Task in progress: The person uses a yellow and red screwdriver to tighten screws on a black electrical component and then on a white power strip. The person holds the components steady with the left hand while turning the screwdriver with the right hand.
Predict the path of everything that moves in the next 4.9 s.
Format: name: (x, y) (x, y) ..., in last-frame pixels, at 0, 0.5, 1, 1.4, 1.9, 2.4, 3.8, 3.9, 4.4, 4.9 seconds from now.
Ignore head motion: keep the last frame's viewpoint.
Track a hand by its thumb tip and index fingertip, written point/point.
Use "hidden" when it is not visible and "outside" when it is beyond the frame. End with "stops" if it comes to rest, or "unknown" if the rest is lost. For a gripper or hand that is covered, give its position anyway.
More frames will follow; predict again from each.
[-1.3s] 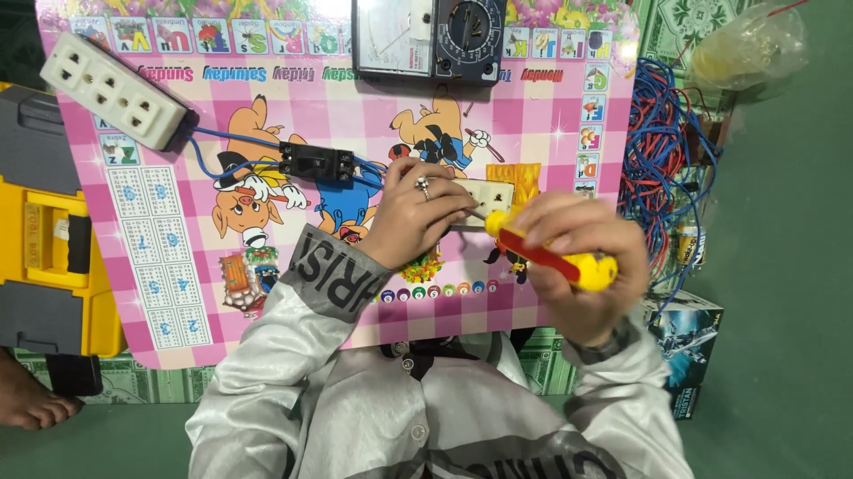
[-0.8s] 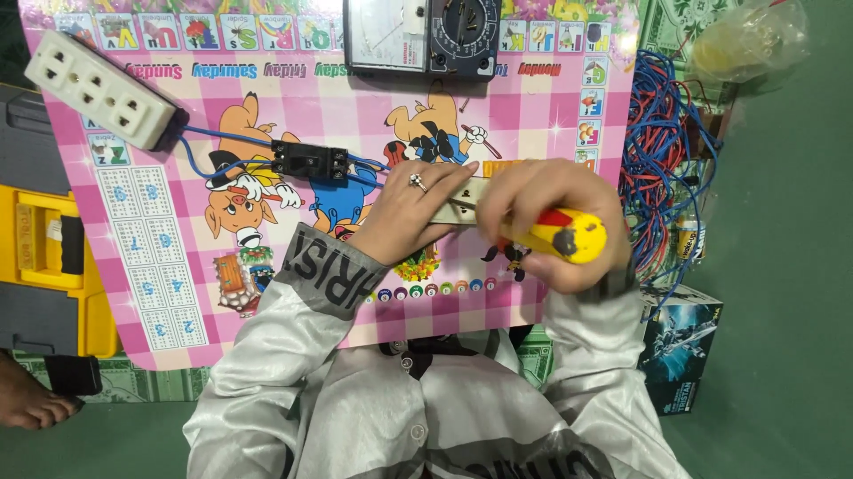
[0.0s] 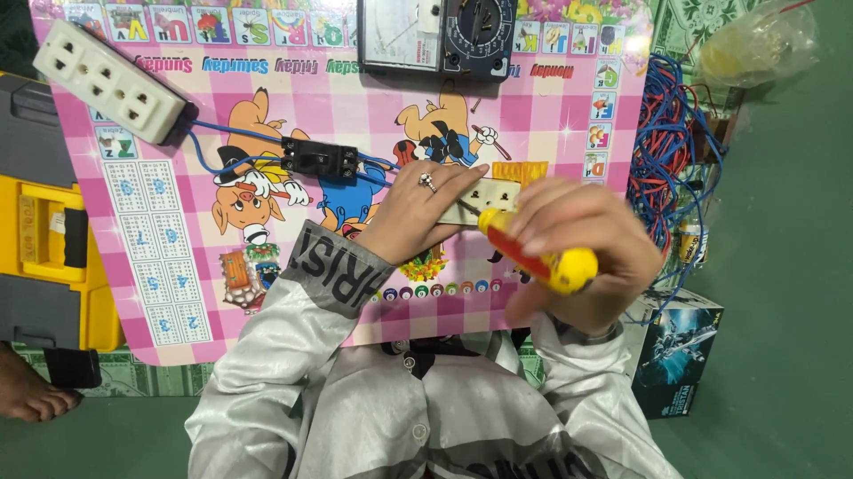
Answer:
yellow and red screwdriver: (522, 243) (539, 226) (534, 232) (538, 235) (554, 234) (542, 253) (551, 244) (549, 240) (552, 244) (666, 208)
left hand: (471, 228)/(479, 168) (473, 226)/(480, 168) (471, 227)/(479, 169) (474, 227)/(480, 169) (473, 226)/(479, 171) (472, 228)/(480, 174) (472, 228)/(479, 176) (472, 229)/(479, 176) (470, 230)/(478, 177) (472, 223)/(469, 194)
right hand: (506, 318)/(537, 245) (554, 273)/(587, 196) (545, 273)/(578, 246) (541, 291)/(572, 270) (599, 232)/(663, 231) (552, 282)/(585, 257) (567, 275)/(617, 259) (555, 286)/(607, 253) (569, 274)/(608, 250) (764, 175)/(805, 156)

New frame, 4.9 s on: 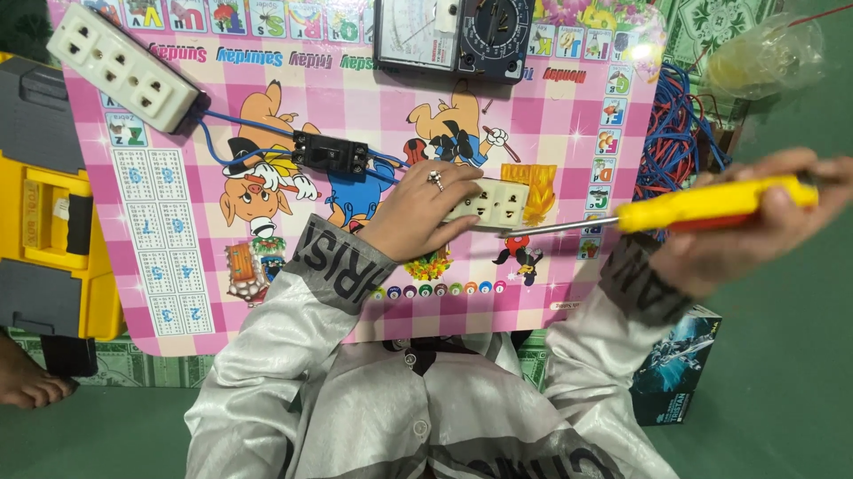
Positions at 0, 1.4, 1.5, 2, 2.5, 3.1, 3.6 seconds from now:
yellow and red screwdriver: (673, 212) (621, 220) (615, 225) (601, 228) (592, 228) (537, 256) (541, 254)
right hand: (773, 180)/(815, 162) (700, 213)/(731, 214) (695, 218)/(728, 219) (673, 225)/(712, 229) (662, 229)/(703, 232) (539, 299)/(555, 283) (543, 304)/(572, 257)

